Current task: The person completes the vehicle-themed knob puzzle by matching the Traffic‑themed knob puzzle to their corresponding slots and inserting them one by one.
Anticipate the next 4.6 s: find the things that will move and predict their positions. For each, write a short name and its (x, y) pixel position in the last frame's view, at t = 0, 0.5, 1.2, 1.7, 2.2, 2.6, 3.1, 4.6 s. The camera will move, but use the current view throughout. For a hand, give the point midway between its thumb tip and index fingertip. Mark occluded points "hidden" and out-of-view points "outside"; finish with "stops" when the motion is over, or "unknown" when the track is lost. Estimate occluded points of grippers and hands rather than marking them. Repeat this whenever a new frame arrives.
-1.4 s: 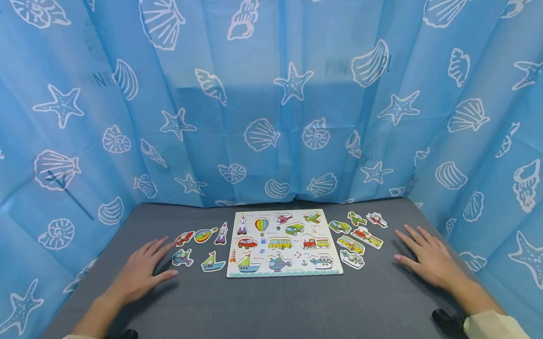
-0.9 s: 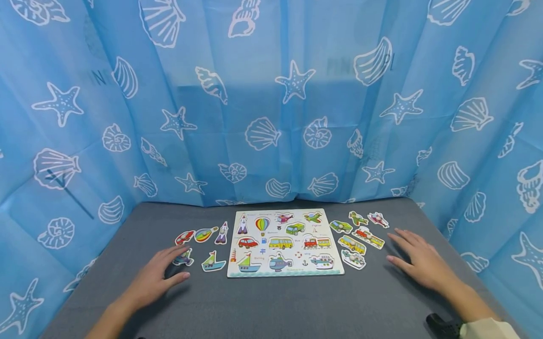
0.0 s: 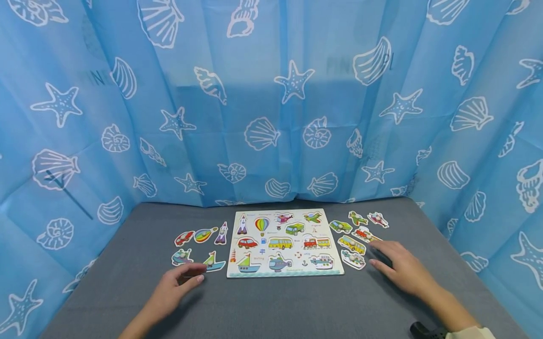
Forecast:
white ship puzzle piece: (353, 259) (353, 259) (351, 258) (350, 258) (348, 254) (339, 254) (324, 260) (320, 262)
left hand: (210, 271) (224, 280) (237, 273) (239, 264) (243, 259) (249, 265) (249, 263) unknown
right hand: (374, 252) (367, 255) (359, 258) (357, 259) (356, 255) (346, 254) (331, 259) (326, 264)

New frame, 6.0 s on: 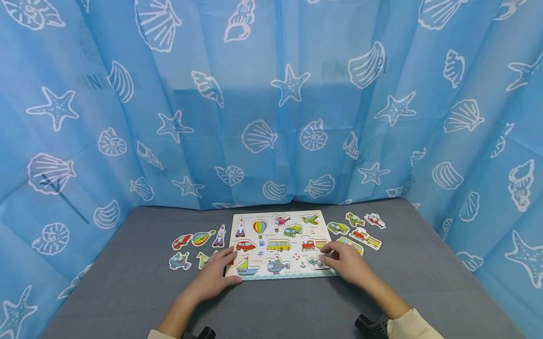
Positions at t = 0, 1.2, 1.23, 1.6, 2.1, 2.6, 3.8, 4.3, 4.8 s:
yellow bus puzzle piece: (350, 245) (350, 245) (350, 245) (345, 244) (344, 243) (340, 239) (321, 235) (315, 236) (305, 238)
right hand: (326, 257) (351, 241) (351, 241) (354, 244) (354, 244) (349, 239) (330, 235) (322, 235) (313, 237)

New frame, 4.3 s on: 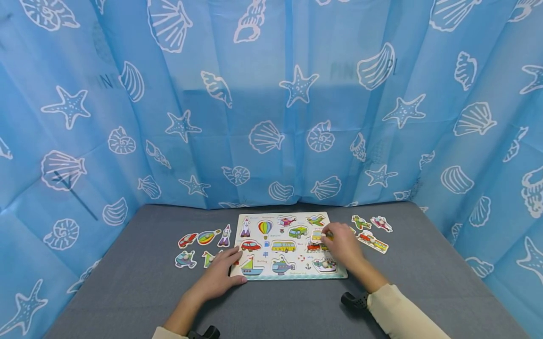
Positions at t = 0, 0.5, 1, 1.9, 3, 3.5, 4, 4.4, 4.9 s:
yellow bus puzzle piece: (321, 237) (311, 240) (300, 242) (283, 245) stops
right hand: (327, 237) (318, 239) (307, 241) (292, 244) (286, 246) (289, 250) (301, 247) (315, 241) (327, 235)

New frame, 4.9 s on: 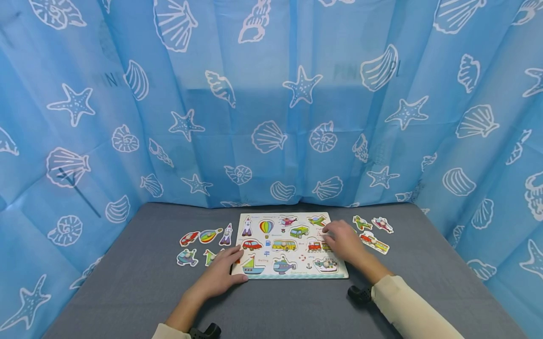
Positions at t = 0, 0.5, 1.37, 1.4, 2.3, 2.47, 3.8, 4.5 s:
green truck puzzle piece: hidden hidden (341, 229) (341, 229) (341, 228) (341, 227) (320, 224) (313, 224)
right hand: (328, 235) (336, 231) (348, 229) (348, 229) (349, 228) (348, 227) (329, 224) (319, 223)

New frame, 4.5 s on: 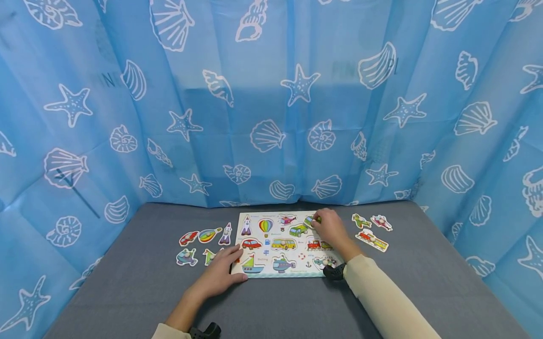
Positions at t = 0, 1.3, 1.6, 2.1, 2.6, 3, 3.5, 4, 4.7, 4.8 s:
green truck puzzle piece: (312, 222) (295, 228) stops
right hand: (318, 222) (302, 228) (300, 226) (300, 228) (301, 229) (305, 229) (320, 225) (331, 225) (348, 219) (350, 219)

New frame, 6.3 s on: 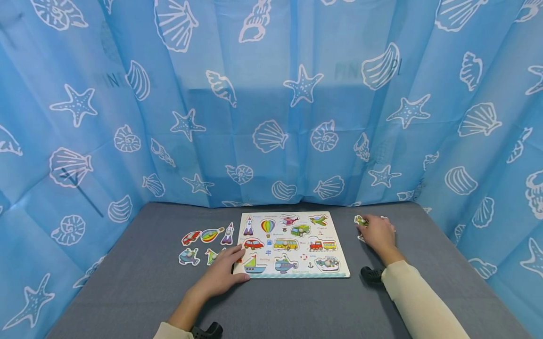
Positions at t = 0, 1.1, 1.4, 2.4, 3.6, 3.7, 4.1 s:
green airplane puzzle piece: (361, 221) (350, 222) (347, 222) (325, 222) (319, 222) stops
right hand: (366, 221) (358, 222) (353, 221) (332, 222) (325, 221) stops

